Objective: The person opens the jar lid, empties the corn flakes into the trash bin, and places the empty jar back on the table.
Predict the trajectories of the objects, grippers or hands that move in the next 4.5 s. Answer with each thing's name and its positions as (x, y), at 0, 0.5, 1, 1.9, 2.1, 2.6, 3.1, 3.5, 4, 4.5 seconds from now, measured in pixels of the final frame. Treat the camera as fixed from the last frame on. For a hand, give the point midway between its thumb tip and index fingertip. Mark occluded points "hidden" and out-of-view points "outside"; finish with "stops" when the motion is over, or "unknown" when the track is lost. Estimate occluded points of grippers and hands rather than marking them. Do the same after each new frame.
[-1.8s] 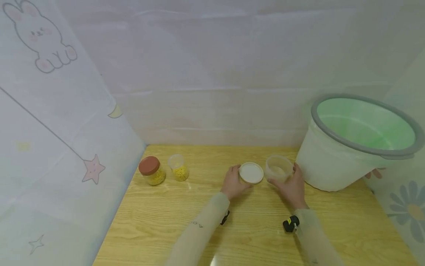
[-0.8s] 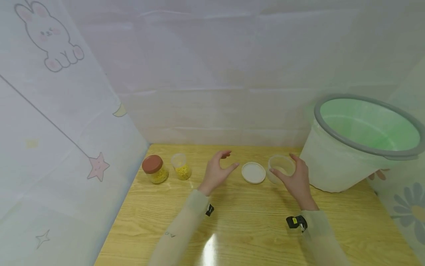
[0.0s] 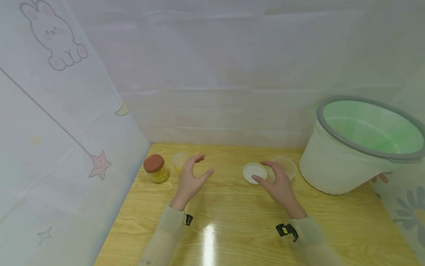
clear jar of corn flakes: (180, 166) (180, 166) (184, 168) (192, 165) (197, 162) (216, 169) (227, 177) (236, 182) (240, 186) (240, 184)
clear round lid: (180, 159) (180, 159) (181, 159) (189, 156) (194, 154) (213, 159) (227, 167) (236, 176) (241, 181) (240, 179)
left hand: (213, 163) (193, 161) (186, 158) (196, 155) (203, 154) (225, 160) (239, 170) (250, 180) (257, 187) (256, 185)
right hand: (263, 170) (251, 177) (245, 180) (245, 182) (244, 182) (241, 183) (237, 184) (235, 188) stops

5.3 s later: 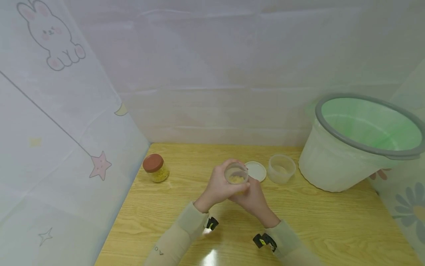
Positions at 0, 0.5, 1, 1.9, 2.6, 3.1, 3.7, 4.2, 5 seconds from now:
clear jar of corn flakes: (236, 179) (237, 177) (238, 175) (247, 172) (238, 177) (240, 178) (247, 175) (238, 178) (240, 177)
clear round lid: (236, 174) (237, 171) (238, 169) (247, 164) (237, 171) (239, 172) (247, 167) (237, 172) (239, 171)
left hand: (252, 177) (250, 173) (253, 170) (247, 168) (251, 173) (252, 173) (245, 172) stops
right hand: (232, 186) (235, 179) (238, 178) (243, 177) (235, 182) (238, 181) (243, 179) (236, 183) (238, 182)

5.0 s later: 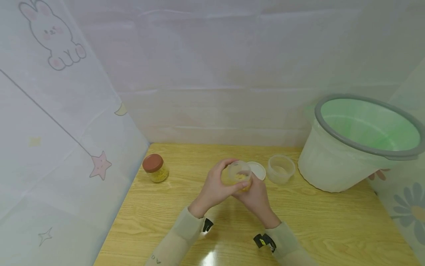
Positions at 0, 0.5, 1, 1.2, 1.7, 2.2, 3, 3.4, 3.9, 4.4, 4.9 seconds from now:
right hand: (238, 182) (240, 181) (234, 184) (234, 185) (239, 182) (239, 185) (236, 184) (240, 183) (238, 187) (234, 190) (234, 189)

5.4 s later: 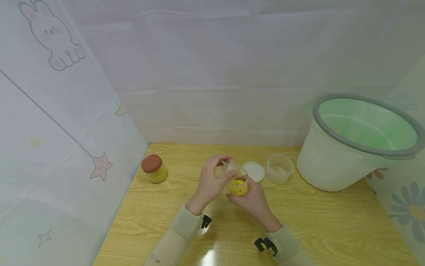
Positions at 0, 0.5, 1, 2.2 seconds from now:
clear jar of corn flakes: (238, 183) (245, 179) (257, 172) (326, 152)
clear round lid: (230, 168) (223, 163) (222, 171) (220, 171)
left hand: (240, 166) (234, 162) (233, 171) (229, 170)
right hand: (236, 189) (241, 185) (253, 178) (320, 152)

